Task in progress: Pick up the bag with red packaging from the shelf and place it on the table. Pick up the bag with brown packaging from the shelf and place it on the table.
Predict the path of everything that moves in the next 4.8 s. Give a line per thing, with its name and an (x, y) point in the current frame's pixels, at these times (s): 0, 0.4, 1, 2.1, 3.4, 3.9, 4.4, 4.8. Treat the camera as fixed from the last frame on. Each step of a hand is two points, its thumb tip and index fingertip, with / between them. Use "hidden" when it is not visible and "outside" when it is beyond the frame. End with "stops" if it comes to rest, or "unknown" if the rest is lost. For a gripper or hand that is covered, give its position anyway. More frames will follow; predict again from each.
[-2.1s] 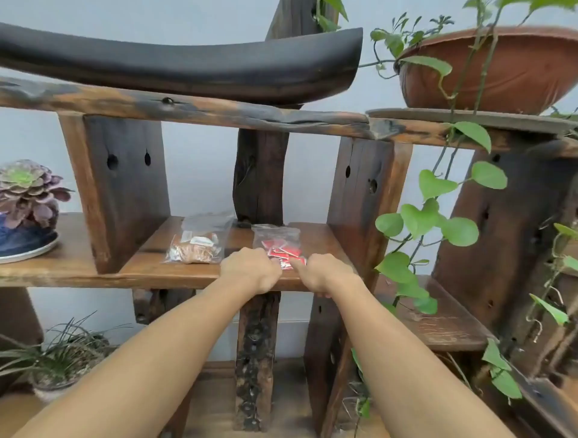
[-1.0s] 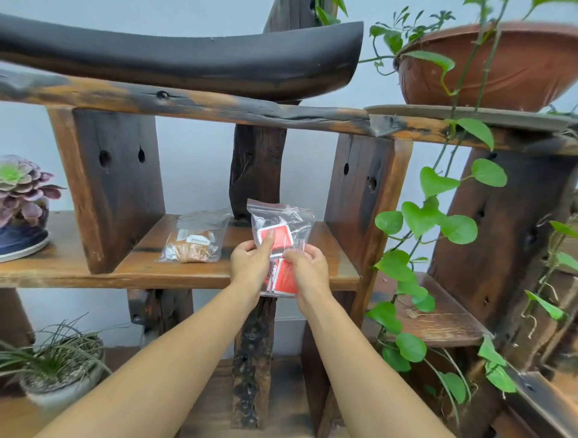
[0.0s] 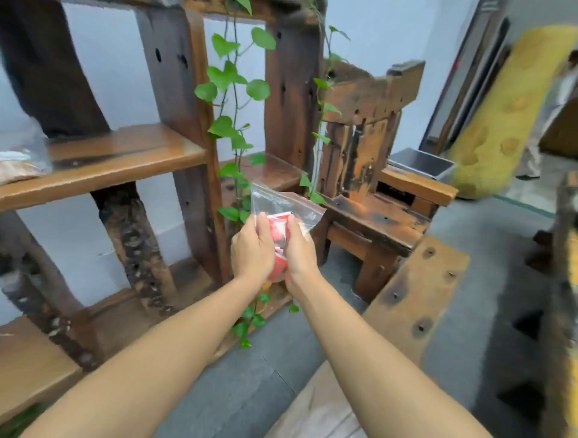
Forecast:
clear zip bag for red sachets: (282, 228) (499, 379) hidden hidden hidden hidden hidden hidden
bunch of red sachets: (279, 242) (485, 389) hidden hidden hidden hidden hidden hidden
left hand: (261, 215)/(266, 234) (473, 343)/(468, 359) outside unknown
right hand: (285, 216)/(271, 222) (513, 375)/(488, 366) unknown

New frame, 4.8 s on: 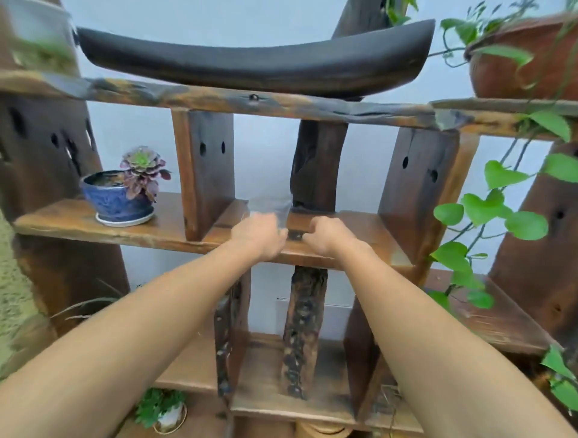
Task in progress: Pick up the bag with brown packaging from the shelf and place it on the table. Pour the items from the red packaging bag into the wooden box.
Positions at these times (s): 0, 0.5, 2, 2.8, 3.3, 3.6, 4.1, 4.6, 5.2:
clear zip bag for brown sachets: (268, 213) (267, 222) (262, 306) outside hidden hidden hidden hidden hidden
bunch of brown and white sachets: (261, 227) (267, 229) (262, 333) outside hidden hidden hidden hidden hidden
left hand: (286, 228)/(274, 229) (253, 210)/(238, 207) (250, 300)/(253, 302) outside unknown
right hand: (305, 234)/(310, 230) (277, 213)/(298, 207) (265, 298)/(263, 301) outside unknown

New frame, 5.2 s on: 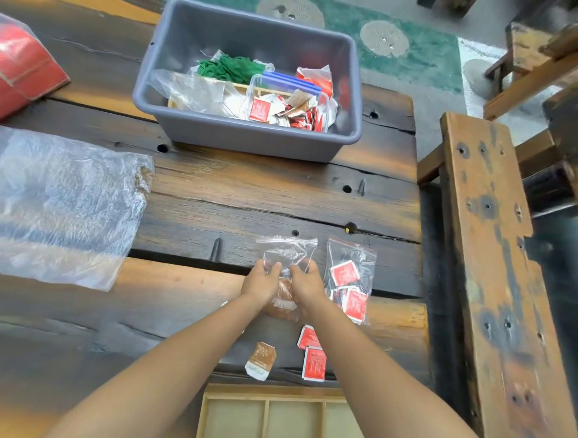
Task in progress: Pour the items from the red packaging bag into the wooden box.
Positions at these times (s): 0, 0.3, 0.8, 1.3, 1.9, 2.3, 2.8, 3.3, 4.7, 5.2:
clear zip bag for red sachets: (349, 280) (349, 280) (349, 280) (349, 280) (350, 282) (347, 285) (376, 334) (385, 395) (384, 406) (411, 428)
bunch of red sachets: (349, 291) (349, 291) (349, 291) (349, 291) (347, 297) (345, 294) (373, 349) (377, 421) (394, 426) outside
left hand: (278, 264)/(273, 268) (275, 270)/(265, 270) (328, 334)/(325, 334) (368, 345)/(371, 351) (356, 257)/(354, 250) (344, 251)/(340, 256) (389, 336)/(383, 334) (404, 410)/(384, 405) (362, 382)/(350, 390) (401, 403)/(401, 425)
right hand: (289, 266)/(293, 262) (309, 277)/(316, 268) (364, 341)/(357, 335) (386, 342)/(380, 339) (357, 289)/(356, 288) (357, 293)/(357, 285) (388, 328)/(384, 340) (387, 402)/(390, 407) (435, 412)/(426, 426) (440, 431)/(438, 426)

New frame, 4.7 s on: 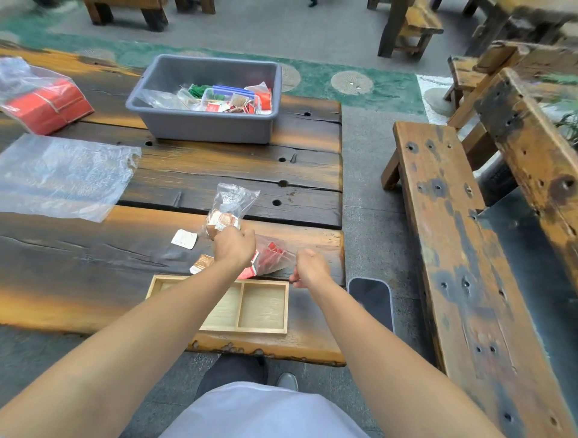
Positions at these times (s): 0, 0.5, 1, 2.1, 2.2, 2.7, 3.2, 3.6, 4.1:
clear zip bag for red sachets: (269, 256) (271, 248) (265, 270) (254, 311) (254, 311) (253, 301) (248, 293) (268, 262) (285, 230)
bunch of red sachets: (268, 258) (261, 257) (266, 295) (267, 304) (267, 303) (257, 308) stops
left hand: (245, 229)/(244, 245) (257, 223)/(255, 234) (258, 230)/(258, 233) (255, 293)/(252, 311) (254, 290)/(251, 306) (253, 275)/(249, 278) (262, 269)/(251, 273) (261, 238)/(265, 242) (263, 243)/(270, 233)
right hand: (304, 256)/(294, 262) (306, 266)/(300, 258) (269, 277)/(267, 281) (263, 301)/(244, 304) (263, 301)/(246, 302) (259, 304)/(250, 296) (254, 277)/(245, 276) (264, 276)/(260, 268) (302, 256)/(299, 232)

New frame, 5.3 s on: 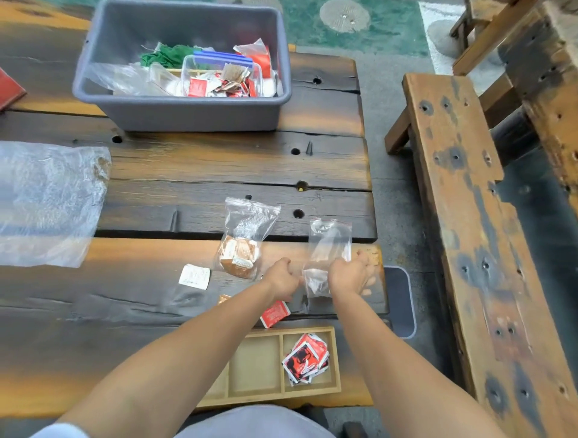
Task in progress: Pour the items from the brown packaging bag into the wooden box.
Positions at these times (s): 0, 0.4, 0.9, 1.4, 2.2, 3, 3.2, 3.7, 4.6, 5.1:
clear zip bag for brown sachets: (246, 238) (249, 235) (237, 242) (243, 252) (244, 272) (246, 275) (246, 278) (247, 277) (239, 277) (252, 288)
bunch of brown and white sachets: (239, 255) (248, 257) (238, 259) (239, 269) (237, 294) (239, 302) (239, 303) (239, 301) (235, 295) (254, 318)
left hand: (299, 278)/(288, 259) (244, 226)/(242, 232) (234, 218)/(224, 224) (230, 243)/(232, 247) (239, 275)/(242, 273) (237, 289)/(239, 286) (236, 287)/(241, 288) (243, 270)/(245, 288) (208, 262)/(208, 271) (219, 276)/(202, 284)
right hand: (342, 262)/(355, 254) (278, 236)/(287, 227) (241, 230)/(245, 226) (251, 234)/(252, 233) (247, 267)/(242, 273) (239, 281)/(241, 281) (241, 282)/(242, 281) (249, 265)/(246, 280) (271, 272)/(266, 283) (272, 273)/(264, 264)

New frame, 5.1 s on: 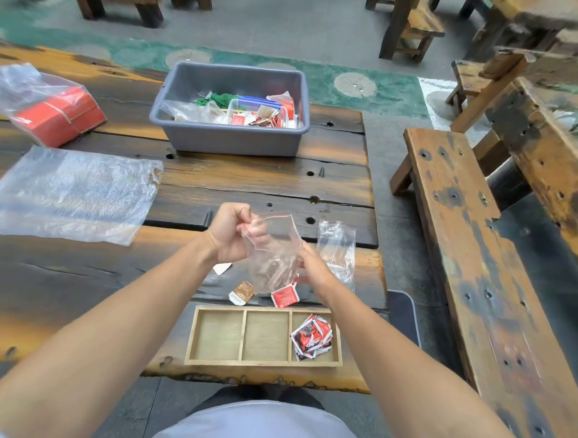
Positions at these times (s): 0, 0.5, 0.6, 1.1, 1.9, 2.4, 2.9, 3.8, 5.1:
clear zip bag for brown sachets: (272, 254) (293, 317) (288, 332) (250, 360) (259, 345) (263, 338) (262, 332) (264, 323) (261, 282)
bunch of brown and white sachets: (274, 269) (290, 341) (285, 353) (248, 370) (258, 352) (271, 340) (278, 343) stops
left hand: (254, 222)/(242, 224) (279, 275)/(286, 301) (297, 298)/(297, 319) (260, 342)/(259, 361) (268, 325)/(262, 345) (261, 310)/(248, 326) (253, 303)/(244, 315) (263, 295)/(260, 302) (256, 263)/(254, 271)
right hand: (289, 242)/(282, 240) (294, 301)/(267, 331) (287, 319)/(268, 347) (254, 348)/(225, 369) (269, 337)/(245, 354) (276, 332)/(246, 348) (263, 333)/(239, 333) (271, 316)/(256, 328) (268, 285)/(257, 291)

